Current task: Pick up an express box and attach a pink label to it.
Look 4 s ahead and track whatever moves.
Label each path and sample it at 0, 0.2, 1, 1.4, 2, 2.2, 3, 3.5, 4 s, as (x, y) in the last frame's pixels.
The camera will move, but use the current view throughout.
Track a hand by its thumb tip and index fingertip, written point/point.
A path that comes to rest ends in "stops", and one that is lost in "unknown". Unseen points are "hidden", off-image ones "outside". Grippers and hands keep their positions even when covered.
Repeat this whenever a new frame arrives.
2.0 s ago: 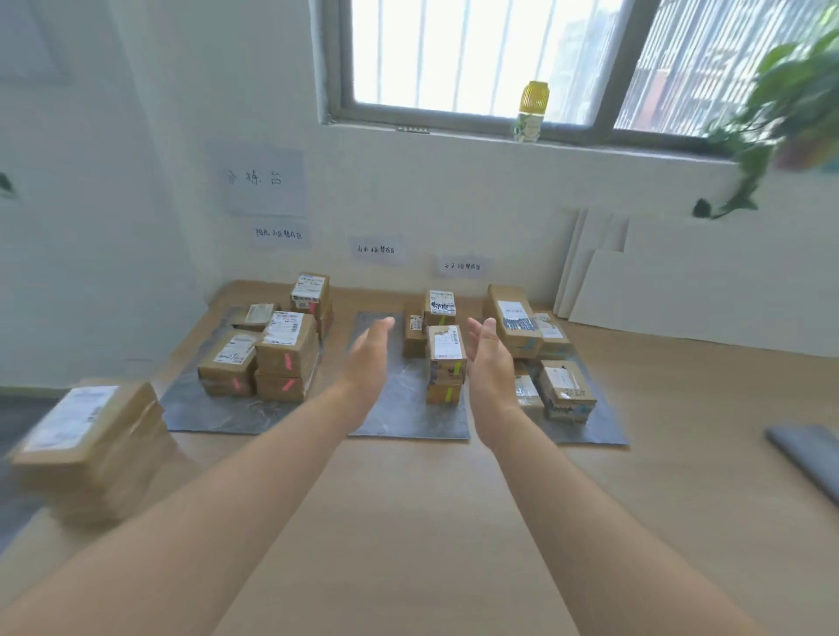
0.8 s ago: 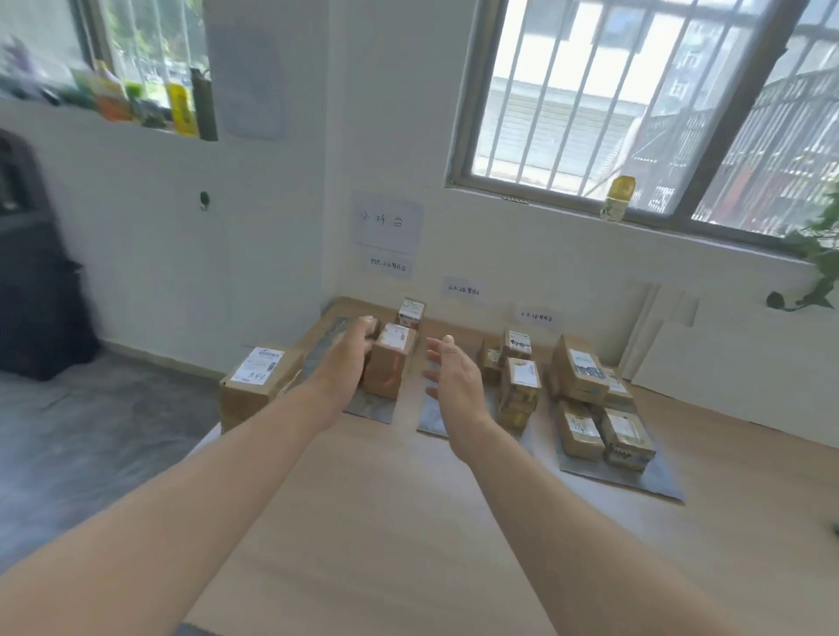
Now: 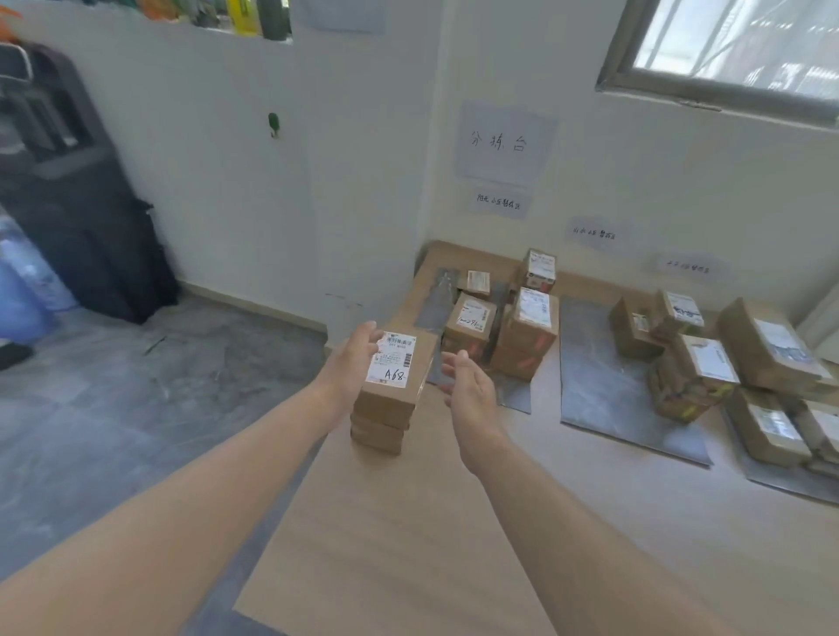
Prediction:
cardboard box marked A68: (396, 375) (396, 375) (393, 350) (413, 288) (543, 262) (607, 304) (764, 458) (831, 542) (758, 588)
left hand: (375, 320)/(390, 334) (367, 330)/(382, 337) (354, 318)/(377, 332) (362, 248)/(384, 268) (498, 224)/(531, 253) (576, 276)/(610, 305) (766, 435)/(771, 451) outside (758, 574)/(784, 596)
right hand: (463, 356)/(439, 360) (447, 357)/(428, 361) (422, 346)/(406, 346) (449, 278)/(430, 287) (612, 260)/(576, 264) (695, 308)/(651, 310) outside outside (838, 622)/(814, 620)

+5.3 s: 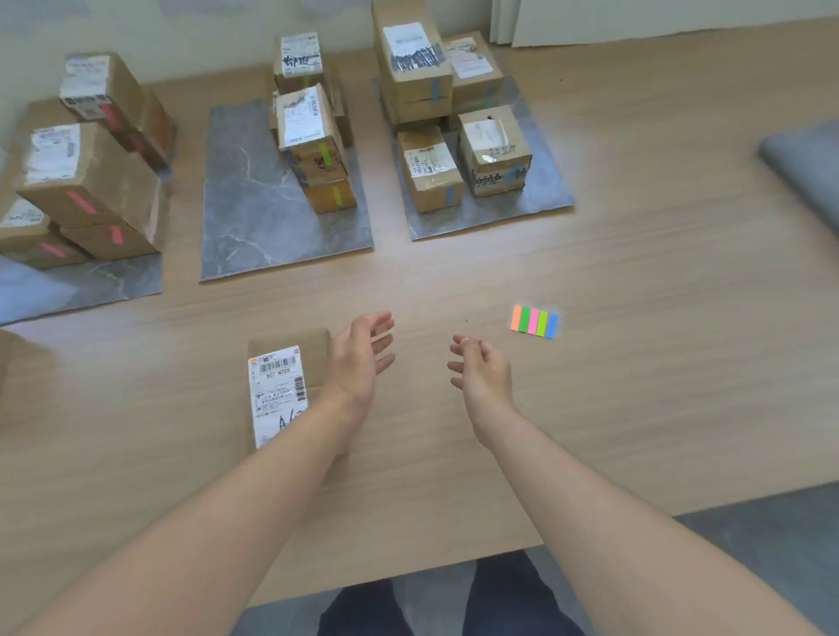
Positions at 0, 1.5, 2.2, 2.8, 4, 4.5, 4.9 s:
cardboard box marked A68: (288, 391) (288, 391) (288, 391) (288, 391) (288, 391) (288, 391) (270, 410)
pink sticky label: hidden (532, 325) (551, 269) (432, 355) (309, 482) (312, 458) (270, 484)
left hand: (370, 322)/(393, 315) (535, 346)/(532, 339) (525, 295)/(531, 300) (438, 360)/(435, 359) (308, 475)/(306, 478) (226, 482)/(238, 454) (196, 470)/(234, 469)
right hand: (468, 343)/(453, 339) (534, 321)/(538, 320) (555, 273)/(558, 276) (459, 373)/(448, 361) (311, 462)/(322, 466) (319, 460)/(319, 453) (277, 450)/(289, 435)

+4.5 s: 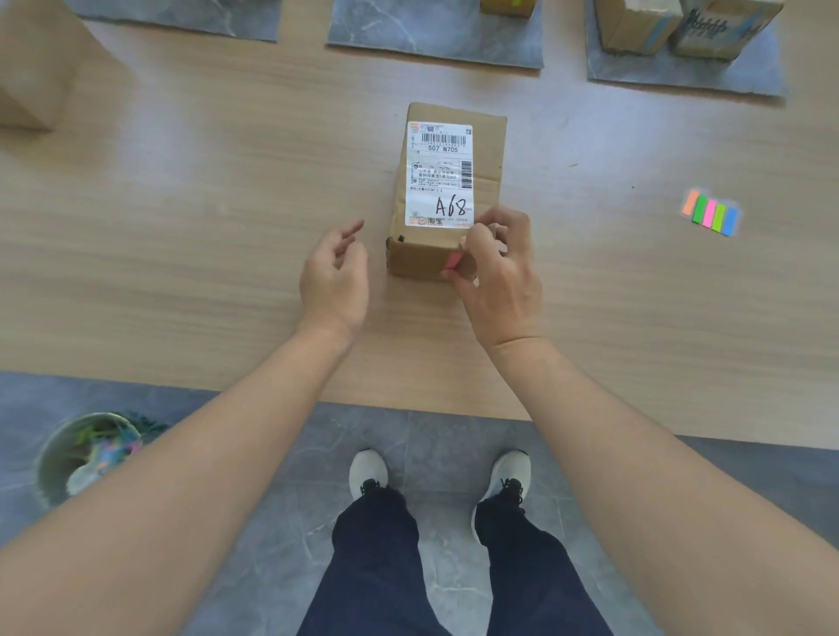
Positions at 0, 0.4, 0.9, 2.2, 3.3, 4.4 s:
cardboard box marked A68: (446, 187) (434, 179) outside outside outside outside
pink sticky label: (454, 261) (442, 248) (507, 37) outside outside outside
left hand: (361, 248)/(370, 229) (367, 194)/(416, 207) outside unknown
right hand: (456, 269)/(470, 253) (473, 202)/(463, 208) outside unknown

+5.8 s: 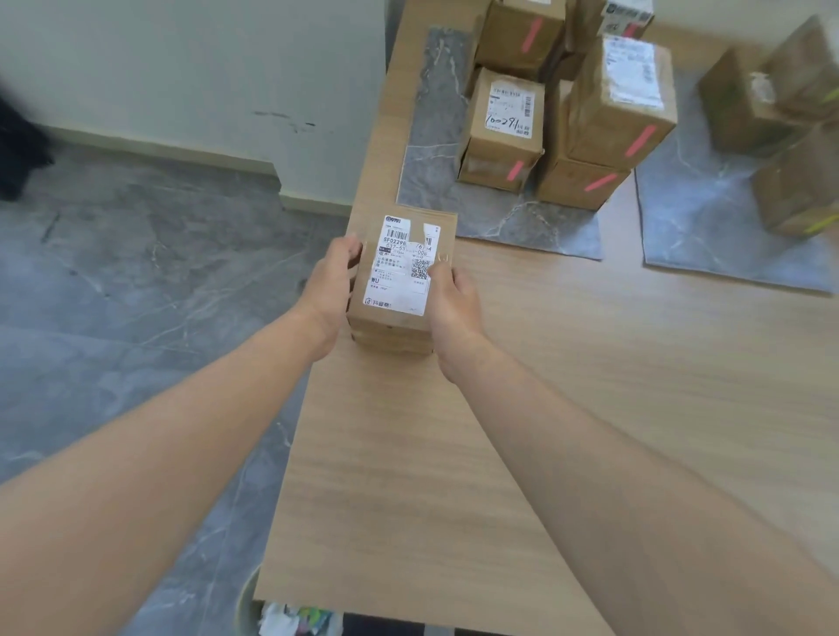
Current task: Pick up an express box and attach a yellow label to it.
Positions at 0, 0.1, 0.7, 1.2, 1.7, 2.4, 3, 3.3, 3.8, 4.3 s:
cardboard box with torn QR shipping label: (402, 277) (406, 271) (644, 166) hidden outside outside outside outside outside outside
left hand: (356, 241)/(377, 257) (358, 238)/(383, 253) (565, 37)/(623, 74) unknown
right hand: (436, 269)/(423, 275) (442, 265)/(427, 269) (814, 136)/(706, 170) unknown

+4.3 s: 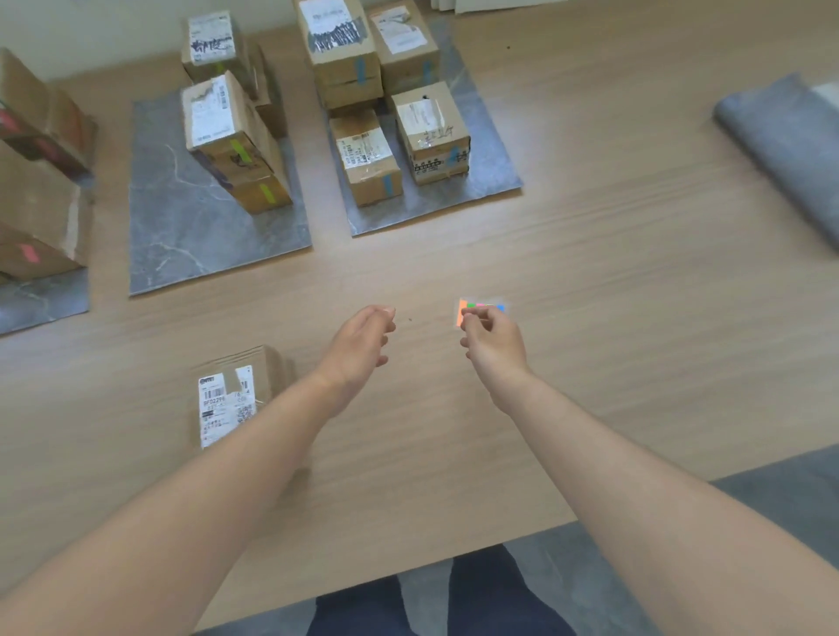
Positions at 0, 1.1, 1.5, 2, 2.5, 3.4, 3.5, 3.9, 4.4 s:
yellow sticky label: hidden (492, 317) (500, 295) (419, 319) (247, 422) (253, 507) (253, 505) (262, 502) (261, 482)
left hand: (384, 310)/(398, 315) (477, 364)/(482, 327) (485, 359)/(488, 321) (410, 311)/(415, 325) (240, 419)/(242, 423) (245, 503)/(255, 497) (243, 503)/(255, 499) (250, 497)/(259, 505) (156, 511)/(183, 477)
right hand: (467, 318)/(459, 316) (489, 320)/(488, 319) (507, 300)/(496, 289) (428, 321)/(433, 308) (312, 414)/(289, 398) (270, 494)/(273, 475) (266, 491)/(275, 473) (268, 482)/(289, 475) (296, 471)/(272, 464)

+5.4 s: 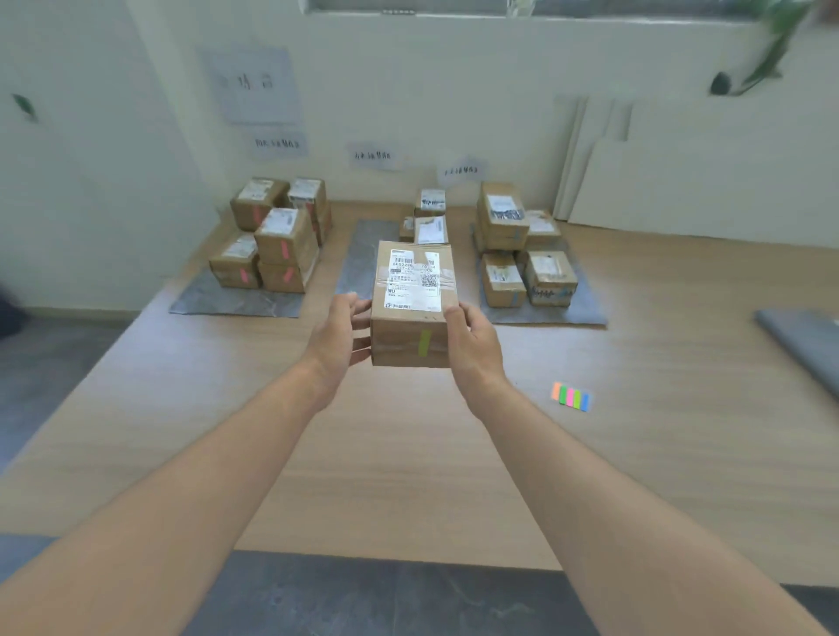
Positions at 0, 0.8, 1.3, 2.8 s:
cardboard box with torn QR shipping label: (413, 302) (366, 199) (347, 205) (363, 232)
yellow sticky label: (425, 342) (375, 228) (343, 228) (367, 252)
left hand: (351, 296)/(386, 302) (320, 191)/(348, 200) (316, 195)/(325, 215) (323, 231)/(326, 241)
right hand: (448, 305)/(434, 312) (389, 199)/(390, 204) (355, 212)/(364, 213) (372, 235)/(377, 253)

